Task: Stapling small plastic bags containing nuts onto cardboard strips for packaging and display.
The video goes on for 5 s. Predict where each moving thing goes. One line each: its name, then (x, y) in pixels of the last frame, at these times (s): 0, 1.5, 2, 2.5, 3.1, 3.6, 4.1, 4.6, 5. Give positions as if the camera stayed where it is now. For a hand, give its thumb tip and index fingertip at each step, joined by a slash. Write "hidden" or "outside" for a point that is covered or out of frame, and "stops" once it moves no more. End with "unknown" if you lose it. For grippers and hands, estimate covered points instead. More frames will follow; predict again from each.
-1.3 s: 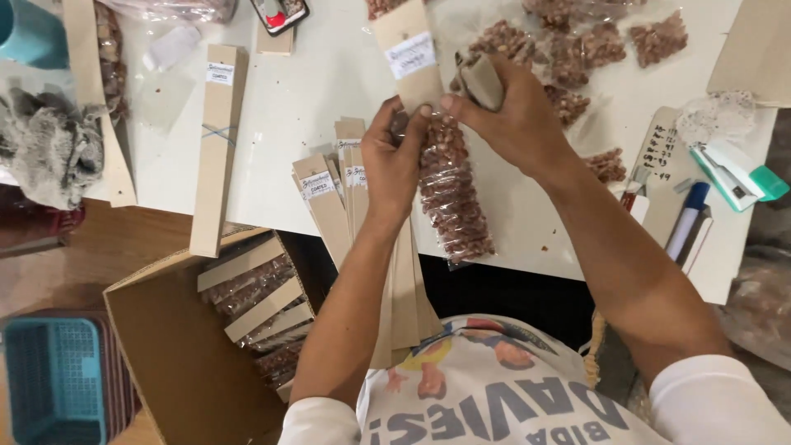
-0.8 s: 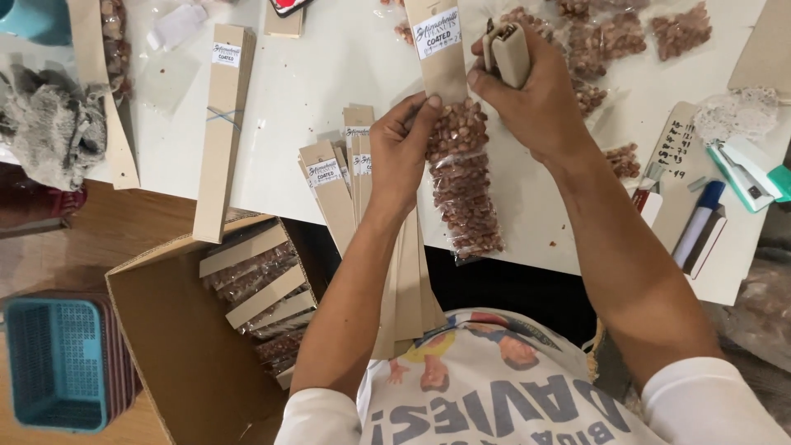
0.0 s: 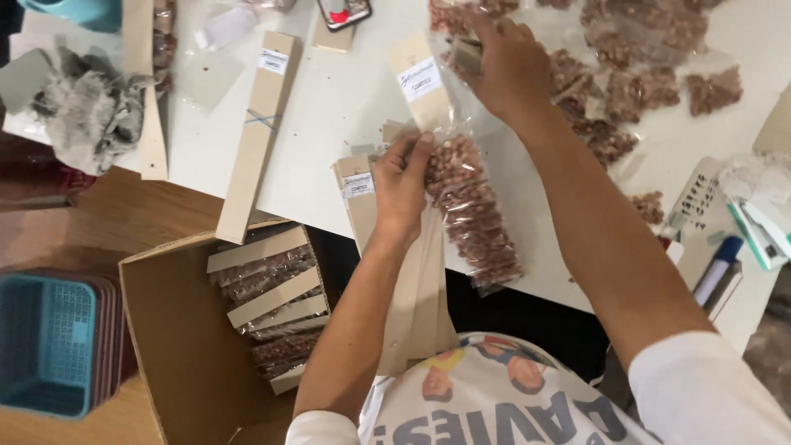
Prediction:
beige stapler: (466, 57) (522, 47) (569, 135) (609, 125) (643, 117) outside outside outside (576, 58)
labelled cardboard strip filled with nut bags: (452, 163) (477, 177) (490, 205) (123, 333) (280, 291) hidden hidden hidden hidden
left hand: (431, 137)/(434, 133) (453, 140)/(473, 139) (451, 216)/(466, 227) (129, 344)/(136, 337) (292, 271)/(299, 273) (454, 202)/(426, 149) (451, 199)/(423, 142) (453, 192)/(425, 144) (451, 194)/(424, 155)
right hand: (455, 56)/(462, 23) (495, 30)/(482, 51) (584, 68)/(552, 87) unknown

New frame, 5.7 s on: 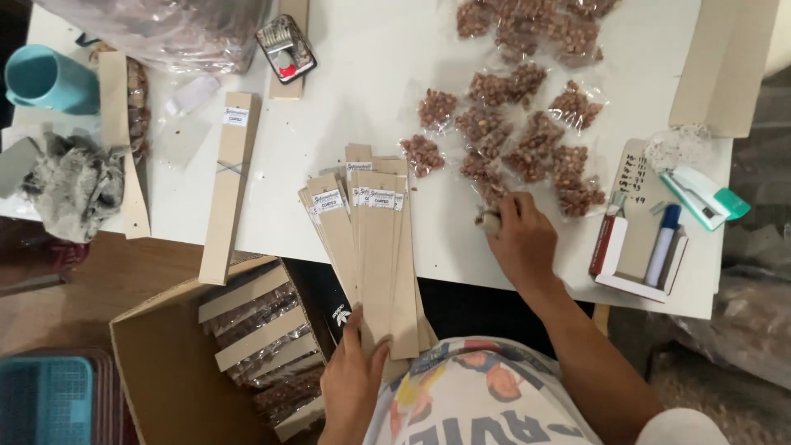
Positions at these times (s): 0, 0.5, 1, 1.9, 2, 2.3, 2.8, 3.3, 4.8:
beige stapler: (491, 222) (460, 221) (488, 266) (463, 174) (467, 165) (478, 144) (466, 121) (427, 128) (384, 113)
labelled cardboard strip: (377, 266) (351, 268) (302, 220) (369, 80) (369, 81) (371, 75) (366, 70) (393, 78) (359, 80)
small bag of nuts: hidden (473, 193) (464, 216) (430, 216) (437, 215) (428, 205) (424, 196) hidden (387, 194)
small bag of nuts: (421, 153) (421, 153) (421, 153) hidden hidden hidden hidden hidden (384, 186)
left hand: (390, 339)/(356, 309) (360, 336)/(346, 345) (334, 322)/(327, 314) (389, 168)/(416, 193) (415, 181)/(426, 175) (416, 176)/(421, 168) (405, 166)/(412, 166) (414, 192)/(396, 151) (372, 184)/(379, 177)
right hand: (498, 222)/(502, 208) (475, 212)/(450, 202) (483, 261)/(485, 246) (441, 178)/(443, 168) (441, 175)/(442, 160) (440, 157)/(448, 128) (429, 129)/(431, 129) (430, 89)/(405, 128) (370, 97)/(391, 126)

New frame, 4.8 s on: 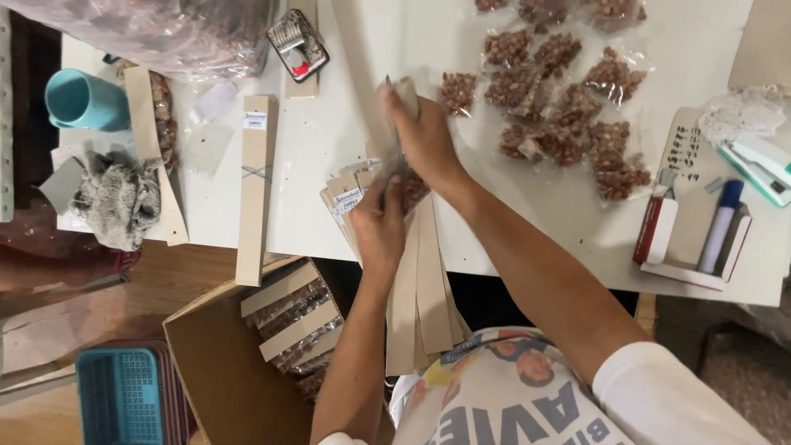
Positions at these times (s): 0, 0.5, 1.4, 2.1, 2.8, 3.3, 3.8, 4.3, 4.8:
beige stapler: (403, 109) (435, 92) (465, 122) (529, 61) (476, 89) (549, 105) (501, 139) (513, 121) (578, 156)
labelled cardboard strip: (374, 74) (306, 94) (408, 79) (402, 82) (423, 87) (440, 104) (454, 107) (494, 114) (441, 125)
small bag of nuts: (457, 93) (454, 124) (447, 183) (443, 189) hidden hidden hidden hidden hidden
small bag of nuts: hidden hidden hidden hidden (571, 139) (571, 139) (571, 139) (571, 139) (514, 192)
left hand: (395, 183)/(402, 174) (360, 170)/(355, 164) (428, 161)/(443, 171) (422, 163)/(413, 154) (434, 158)/(450, 168) (453, 169)/(443, 155) (453, 160)/(465, 166) (490, 181)/(493, 172) (440, 158)/(430, 157)
right hand: (387, 94)/(410, 121) (430, 101)/(436, 84) (439, 135)/(454, 121) (524, 67)/(537, 41) (456, 76)/(447, 102) (533, 119)/(567, 94) (483, 144)/(492, 142) (506, 76)/(481, 105) (536, 167)/(534, 167)

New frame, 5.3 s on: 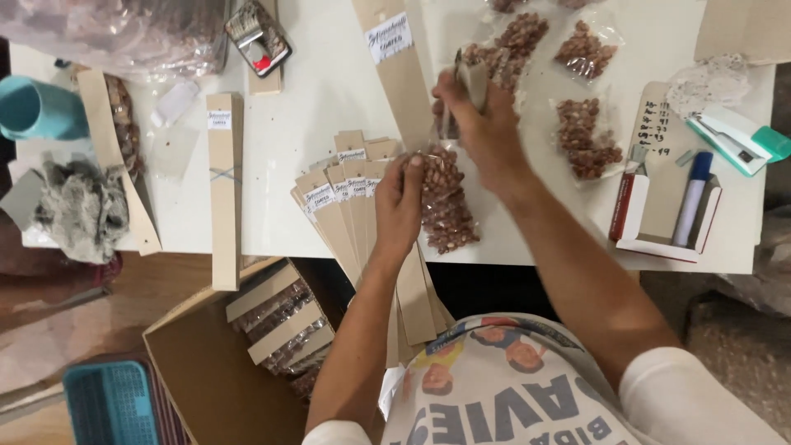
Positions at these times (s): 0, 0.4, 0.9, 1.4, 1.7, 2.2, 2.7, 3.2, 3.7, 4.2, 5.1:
beige stapler: (467, 87) (466, 101) (430, 223) (444, 91) (432, 18) (462, 43) (430, 113) (420, 78) (480, 107) (443, 102) (508, 41)
labelled cardboard strip: (413, 111) (429, 128) (407, 127) (435, 139) (400, 148) (401, 160) (409, 150) (432, 160) (414, 169) (430, 162) (440, 170)
small bag of nuts: hidden hidden hidden hidden hidden (494, 91) (494, 91) (494, 91) (509, 67) (427, 163) (431, 166)
small bag of nuts: (524, 33) (524, 33) (524, 33) (524, 33) (524, 33) (524, 33) (524, 33) (524, 33) (524, 33) (524, 33) (455, 118)
left hand: (417, 160)/(432, 159) (428, 169)/(437, 159) (386, 143)/(412, 135) (431, 172)/(437, 154) (403, 167)/(402, 154) (380, 167)/(376, 154) (372, 152)/(399, 143) (413, 163)/(423, 157) (380, 149)/(375, 145) (396, 145)/(411, 137) (400, 143)/(393, 133)
right hand: (440, 82)/(437, 103) (456, 99)/(459, 118) (408, 189)/(420, 188) (430, 51)/(414, 87) (412, 40)/(422, 19) (479, 53)/(478, 47) (417, 127)/(432, 119) (397, 49)/(388, 94) (491, 102)/(498, 98) (426, 116)/(436, 103) (507, 54)/(529, 28)

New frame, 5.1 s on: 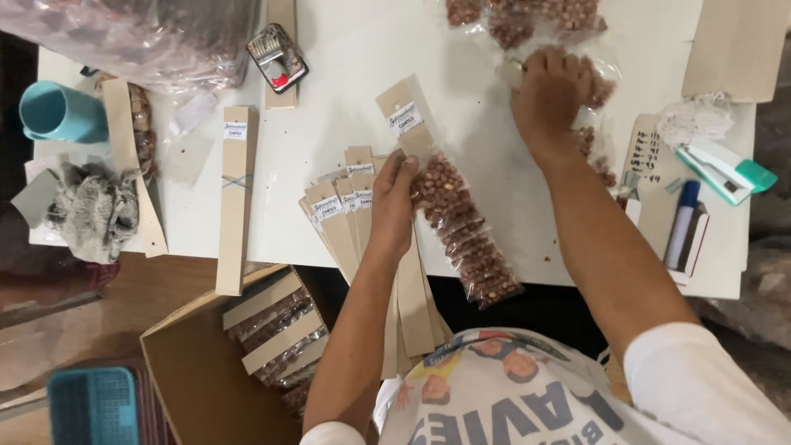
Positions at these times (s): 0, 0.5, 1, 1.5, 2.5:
beige stapler: (512, 74) (446, 113) (439, 96) (557, 198) (471, 255)
small bag of nuts: (463, 142) (433, 172) (451, 189) (424, 163) (419, 161)
left hand: (409, 161)/(402, 153) (406, 152)/(430, 162) (437, 170)/(445, 165) (401, 144)/(392, 130) (399, 142)/(388, 129)
right hand: (510, 85)/(531, 63) (423, 136)/(443, 123) (429, 62)/(424, 122) (526, 195)/(532, 187) (472, 255)/(467, 239)

